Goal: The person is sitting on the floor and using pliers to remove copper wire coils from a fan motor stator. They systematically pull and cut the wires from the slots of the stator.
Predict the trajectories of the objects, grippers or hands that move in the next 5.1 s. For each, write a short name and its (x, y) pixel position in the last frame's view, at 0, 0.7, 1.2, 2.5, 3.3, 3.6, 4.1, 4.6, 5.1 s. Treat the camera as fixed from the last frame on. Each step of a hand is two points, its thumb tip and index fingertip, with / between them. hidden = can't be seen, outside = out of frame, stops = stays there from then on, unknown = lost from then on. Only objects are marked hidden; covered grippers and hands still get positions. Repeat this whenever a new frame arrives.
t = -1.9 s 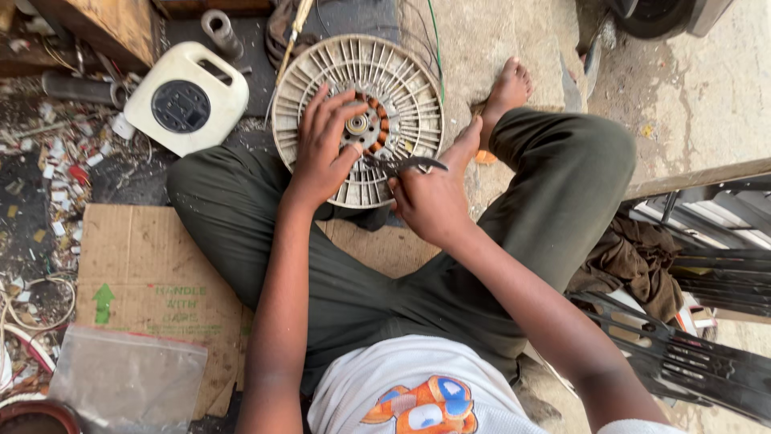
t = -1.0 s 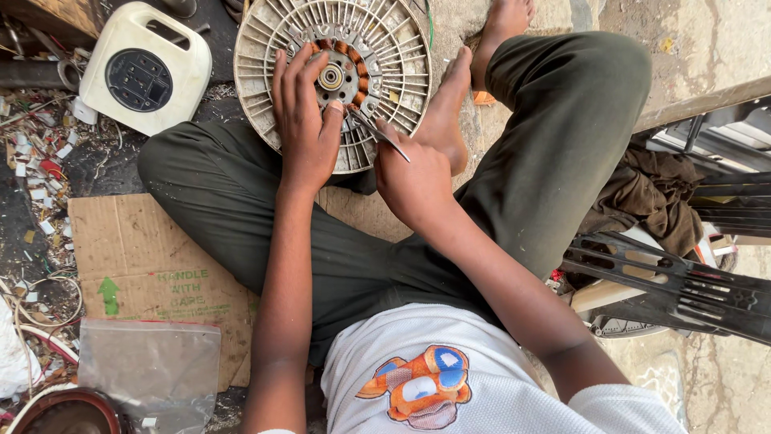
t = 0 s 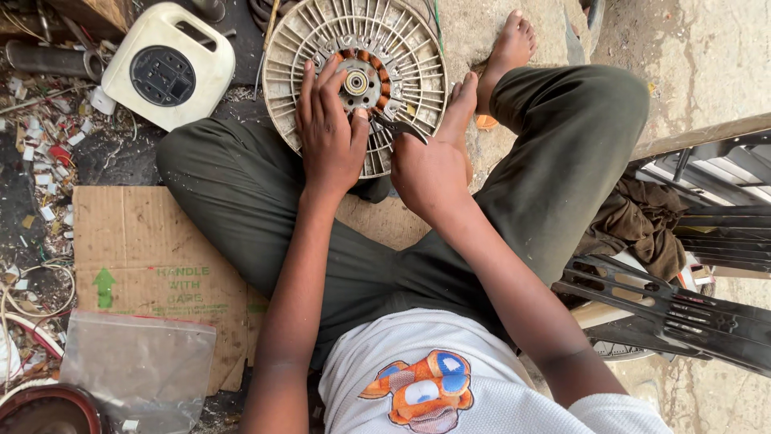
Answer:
blue-handled cutting pliers: (392, 125) (375, 114) (374, 119) (378, 118) (374, 116) (378, 125) (380, 128) (393, 130) (393, 127)
left hand: (357, 108)/(342, 73) (353, 111)/(340, 75) (352, 116)/(342, 77) (363, 114)/(346, 71) (364, 109)/(349, 71) (364, 120)/(347, 73) (368, 123)/(350, 77) (346, 67)/(332, 39) (354, 61)/(345, 42)
right hand: (402, 140)/(408, 140) (400, 143)/(406, 146) (391, 151)/(408, 161) (403, 163)/(416, 164) (394, 153)/(403, 139) (399, 170)/(405, 157) (393, 162)/(399, 151) (404, 155)/(418, 155) (405, 159)/(409, 139)

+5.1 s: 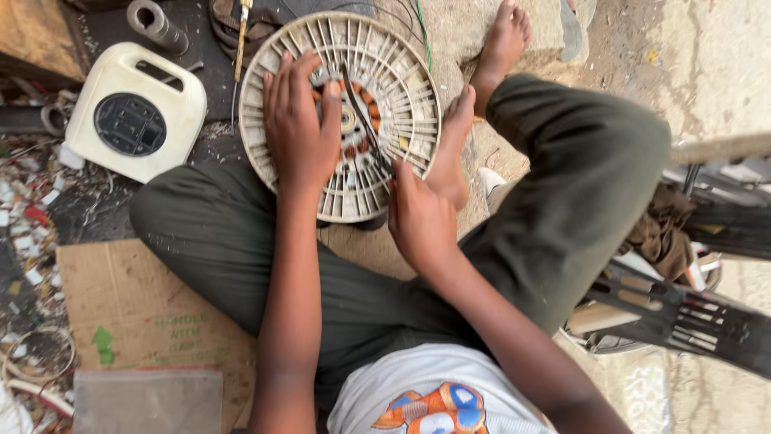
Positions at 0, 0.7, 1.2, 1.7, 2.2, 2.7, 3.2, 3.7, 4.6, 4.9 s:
blue-handled cutting pliers: (378, 153) (391, 164) (404, 129) (410, 162) (408, 180) (487, 193) (456, 186) (419, 200) (406, 160) (397, 153)
fan motor stator on round grille housing: (341, 117) (350, 127) stops
left hand: (329, 83)/(316, 58) (330, 97)/(327, 71) (330, 98)/(327, 72) (336, 99)/(330, 71) (346, 105)/(332, 76) (443, 187)/(449, 160) (444, 203)/(444, 198) (302, 139)/(294, 123) (329, 132)/(313, 106) (327, 139)/(311, 114)
right hand: (394, 187)/(397, 166) (396, 178)/(404, 179) (410, 145)/(402, 155) (417, 175)/(416, 170) (410, 200)/(417, 186) (471, 229)/(475, 221) (454, 211)/(440, 209) (429, 214)/(410, 215) (401, 139)/(426, 170) (391, 134)/(422, 162)

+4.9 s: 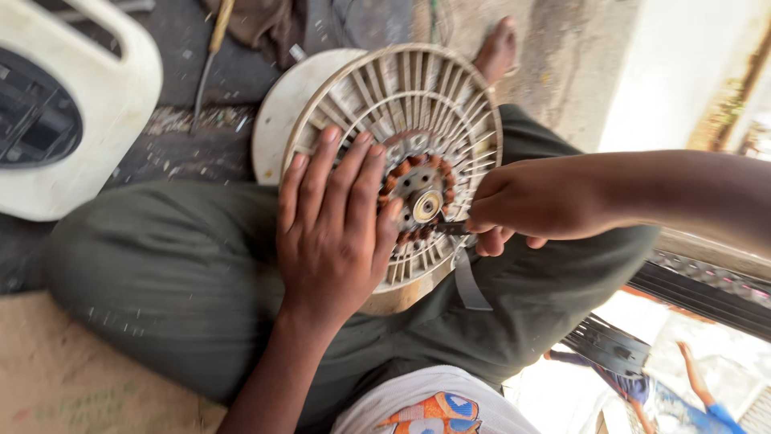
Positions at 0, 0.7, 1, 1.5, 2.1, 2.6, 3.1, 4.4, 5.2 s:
blue-handled cutting pliers: (459, 231) (474, 232) (465, 232) (463, 243) (465, 240) (474, 239) (473, 242) (453, 258) (458, 229)
left hand: (389, 205)/(371, 158) (461, 279)/(437, 286) (452, 268)/(435, 281) (468, 278)/(452, 281) (488, 297)/(486, 297) (504, 283)/(503, 276) (504, 281)/(504, 276) (450, 287)/(453, 280) (444, 283)/(447, 273)
right hand: (466, 214)/(483, 248) (485, 203)/(502, 230) (485, 209)/(501, 241) (471, 227)/(494, 254) (484, 213)/(503, 241) (494, 228)/(505, 238) (487, 237)/(495, 240) (480, 280)/(477, 263) (502, 228)/(496, 205)

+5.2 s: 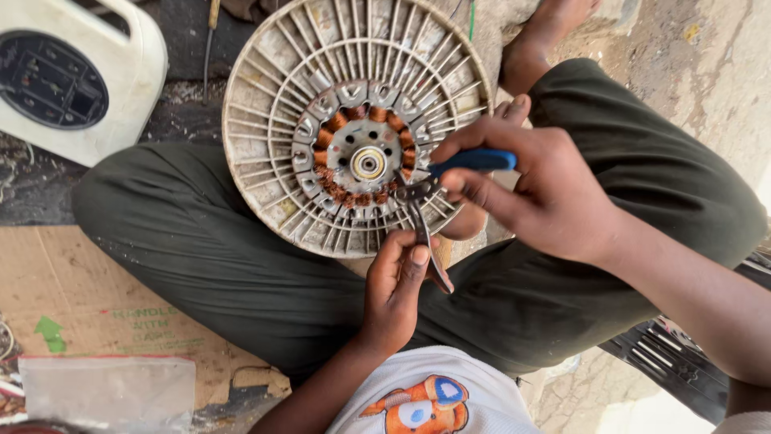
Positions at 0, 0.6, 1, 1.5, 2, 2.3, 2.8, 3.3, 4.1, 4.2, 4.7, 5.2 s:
blue-handled cutting pliers: (422, 190) (412, 185) (416, 197) (418, 211) (449, 223) (446, 218) (440, 201) (440, 197) (441, 193) (438, 189) (433, 180) (430, 187)
left hand: (420, 253)/(435, 244) (421, 250)/(436, 241) (432, 234)/(447, 230) (429, 230)/(452, 231) (436, 228)/(459, 221) (448, 240)/(449, 236) (434, 219)/(449, 218) (462, 219)/(459, 224) (435, 210)/(451, 188) (435, 205)/(452, 185) (415, 258)/(433, 238) (400, 266)/(417, 252)
right hand: (447, 185)/(444, 158) (428, 175)/(432, 145) (417, 212)/(424, 181) (430, 244)/(427, 201) (454, 315)/(440, 221) (458, 246)/(461, 233) (458, 228)/(461, 223) (470, 233)/(491, 227) (446, 217)/(457, 192) (447, 213)/(460, 183) (439, 204)/(454, 191) (424, 206)/(443, 195)

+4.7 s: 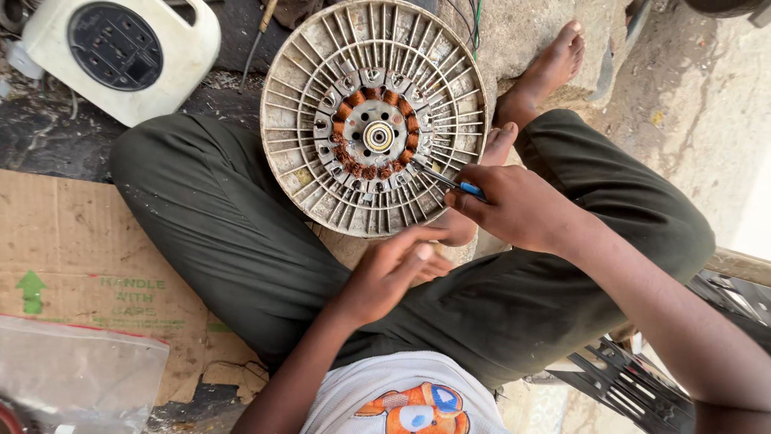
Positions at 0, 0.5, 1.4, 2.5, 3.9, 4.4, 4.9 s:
blue-handled cutting pliers: (449, 182) (446, 187) (442, 178) (444, 179) (449, 221) (448, 208) (453, 205)
fan motor stator on round grille housing: (376, 130) (376, 130) (376, 130) (376, 130) (397, 121) stops
left hand: (427, 247)/(444, 237) (411, 255)/(428, 248) (444, 251)/(442, 242) (447, 253)/(442, 251) (397, 162)/(383, 119) (396, 156)/(389, 117) (401, 157)/(390, 114)
right hand: (454, 202)/(467, 197) (440, 203)/(457, 197) (461, 206)/(485, 196) (454, 206)/(469, 187) (453, 234)/(445, 228) (454, 224)/(447, 222) (460, 221)/(449, 219)

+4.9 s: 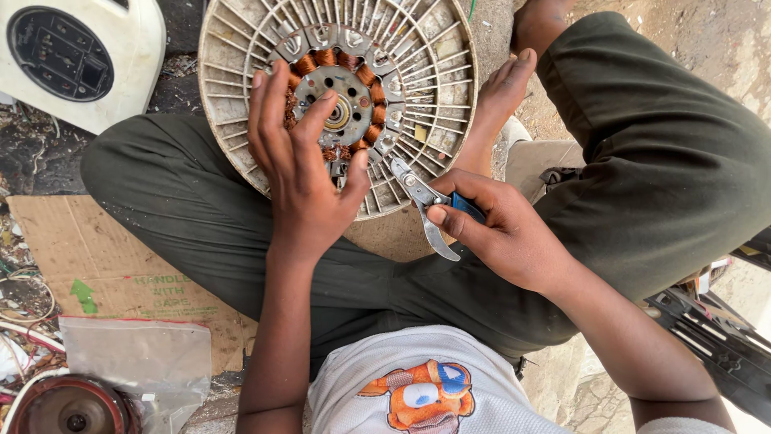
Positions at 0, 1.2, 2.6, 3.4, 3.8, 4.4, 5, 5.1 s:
blue-handled cutting pliers: (425, 195) (427, 194) (426, 191) (427, 193) (421, 195) (400, 168) stops
left hand: (358, 146)/(325, 104) (355, 149)/(336, 101) (359, 146)/(337, 99) (342, 159)/(340, 100) (341, 153)/(342, 101) (368, 157)/(329, 111) stops
right hand: (432, 216)/(425, 210) (430, 221)/(424, 202) (432, 215)/(426, 205) (435, 218)/(428, 210) (430, 207)/(434, 192) (410, 181)/(423, 178) (398, 174)/(408, 168) (407, 181)/(419, 178)

